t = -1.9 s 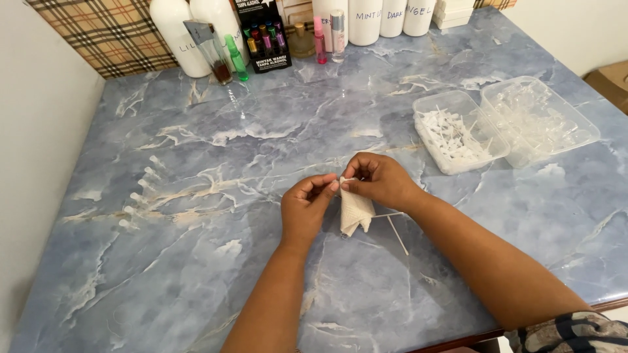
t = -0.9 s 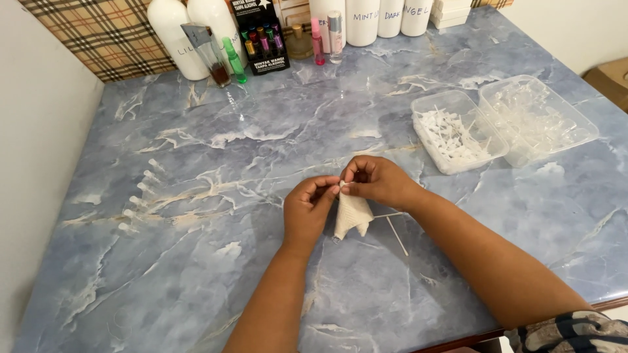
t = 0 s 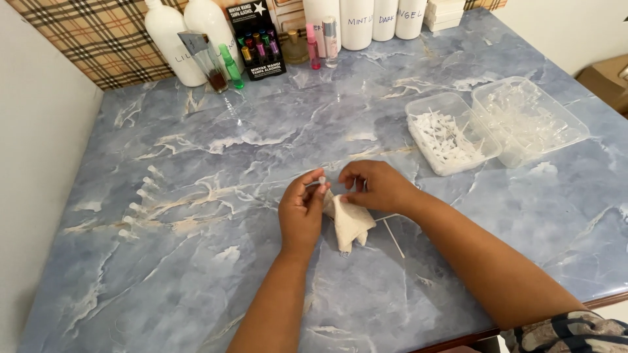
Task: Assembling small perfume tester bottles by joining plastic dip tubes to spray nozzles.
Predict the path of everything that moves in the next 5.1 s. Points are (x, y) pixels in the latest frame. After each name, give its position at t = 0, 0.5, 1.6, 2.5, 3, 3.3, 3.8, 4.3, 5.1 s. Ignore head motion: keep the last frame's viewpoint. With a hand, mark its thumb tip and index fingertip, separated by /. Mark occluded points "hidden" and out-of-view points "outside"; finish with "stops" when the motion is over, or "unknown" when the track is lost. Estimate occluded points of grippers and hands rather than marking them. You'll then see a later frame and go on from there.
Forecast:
small clear tester bottle: (322, 181) (335, 177) (335, 165) (333, 170) (334, 165) (333, 162) (334, 159) (330, 161) (186, 210)
left hand: (322, 186)/(320, 171) (335, 183)/(336, 164) (336, 177)/(333, 162) (336, 179)/(332, 164) (330, 170)/(328, 156) (333, 166)/(327, 146) (336, 171)/(330, 151) (335, 172)/(328, 154) (191, 220)/(178, 203)
right hand: (344, 198)/(344, 182) (339, 178)/(338, 171) (339, 158)/(338, 151) (337, 167)/(338, 168) (343, 172)/(336, 156) (342, 161)/(344, 153) (340, 160)/(341, 150) (336, 164)/(336, 156) (197, 215)/(194, 201)

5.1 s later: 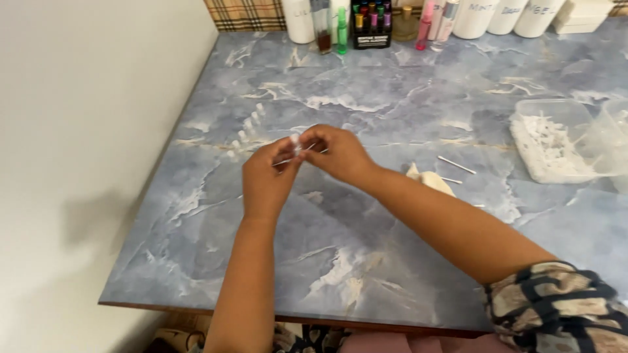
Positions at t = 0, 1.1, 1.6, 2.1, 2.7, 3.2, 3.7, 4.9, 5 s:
small clear tester bottle: (296, 146) (231, 168) stops
left hand: (303, 156)/(294, 138) (235, 178)/(216, 157) (233, 179)/(216, 158) (234, 181)/(216, 159) (263, 173)/(250, 145) (410, 158)/(415, 136) (416, 166)/(426, 147) stops
right hand: (302, 154)/(301, 141) (241, 175)/(240, 168) (244, 176)/(240, 168) (245, 177)/(240, 169) (275, 174)/(274, 169) (417, 162)/(410, 153) (420, 170)/(413, 160) stops

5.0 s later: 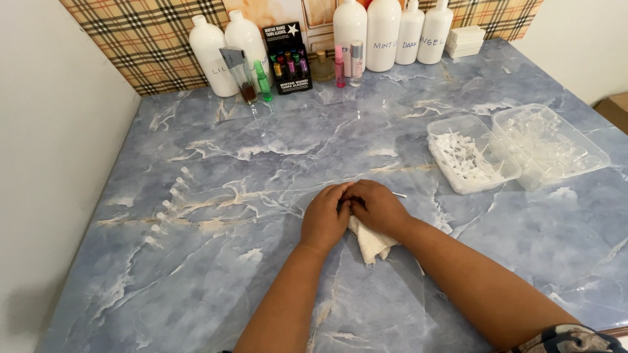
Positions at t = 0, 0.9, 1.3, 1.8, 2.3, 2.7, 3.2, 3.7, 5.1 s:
left hand: (347, 204)/(352, 182) (347, 205)/(352, 182) (387, 157)/(393, 135) (519, 109)/(526, 91) (537, 119)/(544, 102) (535, 120)/(543, 105) (530, 124)/(535, 113) (538, 129)/(544, 114) (348, 180)/(344, 165)
right hand: (352, 206)/(344, 200) (352, 206)/(345, 200) (387, 158)/(381, 149) (515, 112)/(511, 107) (565, 114)/(565, 106) (565, 117)/(565, 107) (547, 127)/(551, 113) (551, 127)/(555, 106) (354, 187)/(350, 180)

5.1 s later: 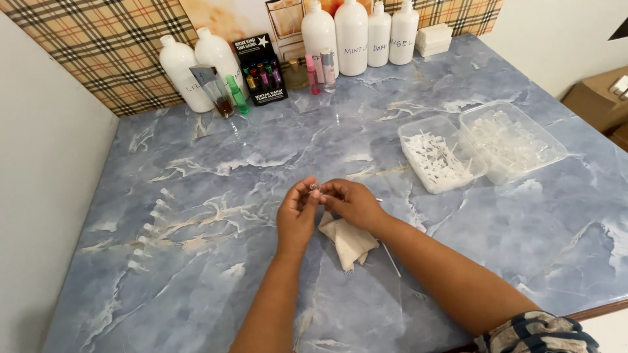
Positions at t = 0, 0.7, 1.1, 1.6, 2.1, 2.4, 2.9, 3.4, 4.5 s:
left hand: (315, 193)/(311, 179) (323, 203)/(320, 185) (324, 203)/(319, 188) (321, 201)/(316, 185) (326, 205)/(317, 184) (326, 202)/(316, 183) (324, 201)/(316, 185) (326, 203)/(317, 189) (318, 200)/(311, 187)
right hand: (322, 199)/(320, 192) (327, 202)/(323, 189) (325, 202)/(325, 192) (330, 193)/(329, 185) (331, 190)/(334, 177) (329, 193)/(332, 179) (326, 195)/(327, 184) stops

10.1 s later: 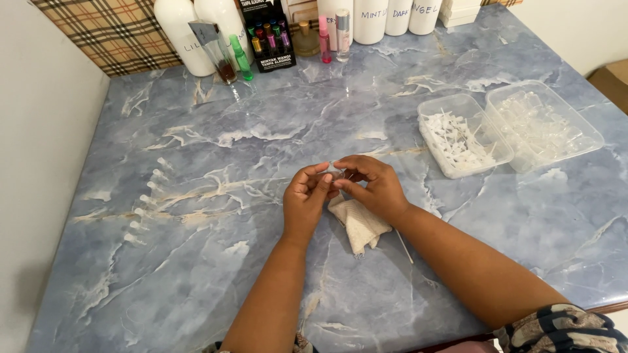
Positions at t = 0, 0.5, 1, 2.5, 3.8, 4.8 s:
cream wiping cloth: (361, 224) (361, 224) (361, 224) (363, 226) (360, 186) (355, 189)
left hand: (329, 176)/(327, 163) (328, 175)/(326, 163) (333, 178)/(329, 163) (335, 182)/(328, 163) (339, 182)/(332, 163) (342, 183)/(332, 167)
right hand: (337, 181)/(338, 163) (340, 171)/(334, 164) (337, 184)/(337, 167) (358, 209)/(360, 206) (346, 167)/(346, 164) (340, 169)/(341, 168)

